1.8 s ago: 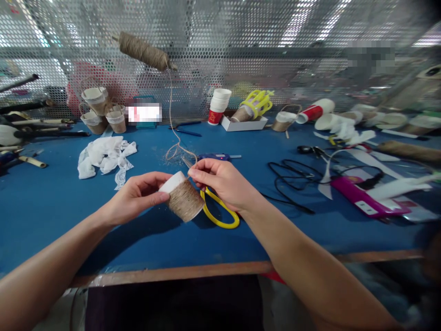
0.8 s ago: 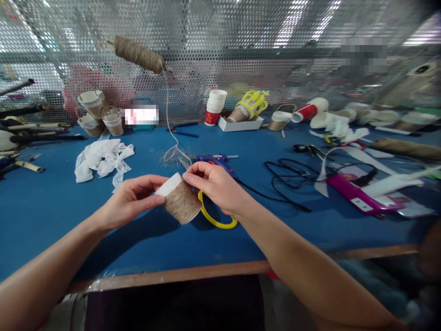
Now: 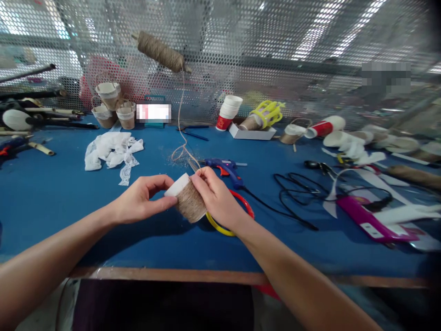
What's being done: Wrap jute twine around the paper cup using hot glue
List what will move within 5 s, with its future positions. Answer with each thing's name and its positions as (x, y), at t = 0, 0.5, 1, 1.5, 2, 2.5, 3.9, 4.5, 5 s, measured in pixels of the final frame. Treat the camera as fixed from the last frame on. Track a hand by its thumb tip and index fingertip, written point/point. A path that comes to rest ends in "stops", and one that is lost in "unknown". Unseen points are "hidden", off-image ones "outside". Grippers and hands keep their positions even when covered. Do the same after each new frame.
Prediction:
left hand: (177, 198)/(178, 197) (175, 199)/(173, 203) (175, 201)/(172, 205) (175, 202)/(172, 204) (175, 202)/(173, 204) (162, 166)/(165, 165) (163, 169)/(163, 181) (171, 181)/(172, 178) (174, 190)/(171, 197)
right hand: (192, 175)/(195, 183) (192, 178)/(194, 184) (190, 178)/(192, 185) (188, 181)/(190, 187) (188, 182)/(190, 187) (197, 169)/(199, 178) (200, 169)/(199, 176) (197, 168)/(198, 176) (195, 172)/(196, 179)

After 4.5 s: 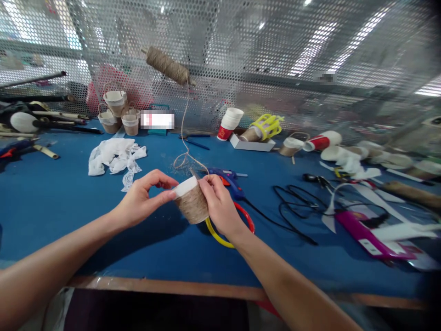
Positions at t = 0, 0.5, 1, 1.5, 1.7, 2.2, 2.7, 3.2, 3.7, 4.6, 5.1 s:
twine-wrapped paper cup: (191, 200) (190, 204) (181, 208) (183, 206) (183, 214) (187, 208) (189, 204) (188, 204) (184, 198) stops
blue hot glue gun: (228, 179) (228, 179) (228, 179) (228, 179) (228, 179) (228, 179) (224, 174) (233, 169) (232, 172) (224, 195) (223, 197)
jute twine strand: (187, 152) (188, 155) (183, 157) (187, 156) (187, 156) (189, 153) (175, 148) stops
left hand: (175, 191)/(175, 188) (177, 200)/(174, 206) (185, 205)/(179, 208) (182, 205)/(176, 209) (184, 205)/(176, 211) (188, 201)/(177, 205) (182, 202)/(175, 208) (180, 201)/(173, 208) (178, 194)/(171, 203) stops
right hand: (200, 179)/(201, 187) (198, 182)/(199, 189) (187, 195)/(187, 199) (188, 194)/(188, 195) (186, 195)/(185, 194) (189, 187)/(190, 189) (227, 180)/(230, 177) (235, 177)/(237, 172) (221, 186)/(217, 189) (212, 203)/(216, 212) (210, 205)/(210, 211)

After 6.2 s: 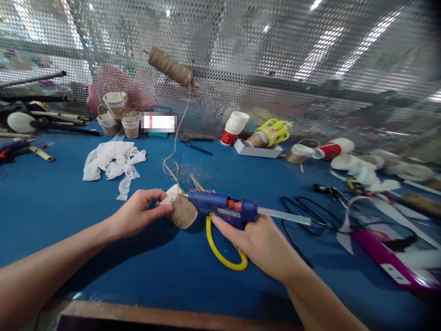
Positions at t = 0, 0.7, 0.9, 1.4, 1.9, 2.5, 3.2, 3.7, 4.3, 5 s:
right hand: (215, 217)/(221, 228) (215, 217)/(223, 230) (216, 218)/(220, 229) (216, 217)/(219, 226) (215, 214)/(232, 229) (213, 223)/(217, 231) (216, 212)/(239, 233) (216, 216)/(240, 238) (213, 225)/(223, 236) (216, 211)/(239, 231)

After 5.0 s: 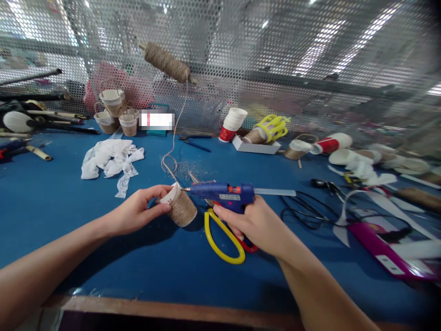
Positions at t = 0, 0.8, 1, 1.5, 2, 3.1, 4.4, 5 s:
twine-wrapped paper cup: (180, 206) (180, 206) (179, 206) (180, 206) (180, 206) (184, 218) (187, 227) (191, 220)
blue hot glue gun: (226, 194) (227, 197) (225, 203) (226, 195) (228, 182) (234, 187) stops
jute twine strand: (172, 152) (172, 152) (172, 152) (172, 152) (172, 152) (177, 153) (191, 162) (194, 162)
left hand: (171, 205)/(170, 210) (171, 204)/(169, 210) (172, 204)/(168, 210) (171, 204)/(168, 210) (171, 205)/(166, 210) (173, 216)/(169, 222) (174, 222)/(167, 228) (176, 228)/(183, 218)
right hand: (214, 206)/(236, 225) (214, 211)/(236, 231) (212, 216)/(229, 232) (213, 207)/(238, 227) (217, 195)/(234, 209) (181, 178)/(177, 189) (193, 193)/(197, 204) (199, 188)/(203, 203)

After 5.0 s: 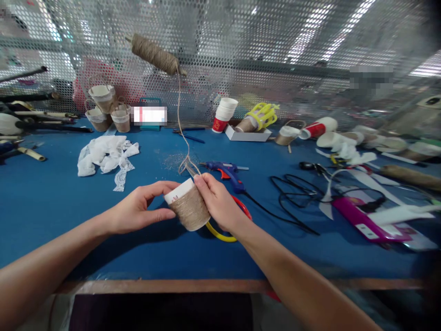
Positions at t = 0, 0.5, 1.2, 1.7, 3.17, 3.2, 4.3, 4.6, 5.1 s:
twine-wrapped paper cup: (188, 205) (181, 208) (183, 206) (179, 206) (178, 192) stops
blue hot glue gun: (227, 172) (227, 172) (227, 172) (227, 172) (225, 158) (223, 161) (217, 190) stops
jute twine strand: (188, 151) (183, 151) (183, 152) (179, 151) (172, 146) stops
left hand: (175, 213)/(181, 203) (183, 215)/(184, 201) (180, 210)/(180, 207) (180, 206)/(177, 211) (169, 193)/(167, 197) (169, 193)/(167, 197) (170, 192)/(171, 194) (171, 192)/(178, 186) (171, 192)/(178, 186)
right hand: (194, 175)/(199, 189) (186, 185)/(190, 193) (186, 187)/(188, 193) (180, 193)/(186, 199) (214, 170)/(216, 172) (213, 174)/(214, 176) (208, 202)/(219, 214) (210, 202)/(216, 212) (210, 202)/(211, 208)

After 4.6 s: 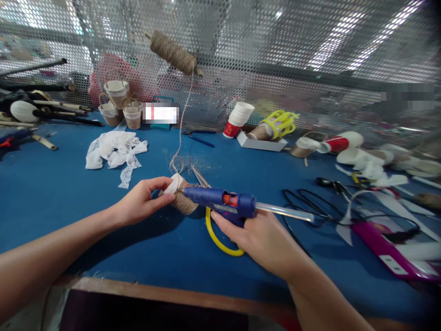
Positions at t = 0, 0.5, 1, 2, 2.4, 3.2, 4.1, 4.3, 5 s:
blue hot glue gun: (225, 201) (227, 199) (224, 202) (230, 198) (231, 197) (234, 190) (225, 201) (225, 202) (232, 187)
right hand: (217, 211)/(222, 223) (217, 210)/(217, 217) (218, 209)/(218, 217) (219, 207)/(229, 224) (218, 207)/(235, 228) (219, 203)/(241, 222) (218, 212)/(228, 232) (217, 213)/(228, 232) (219, 201)/(237, 221)

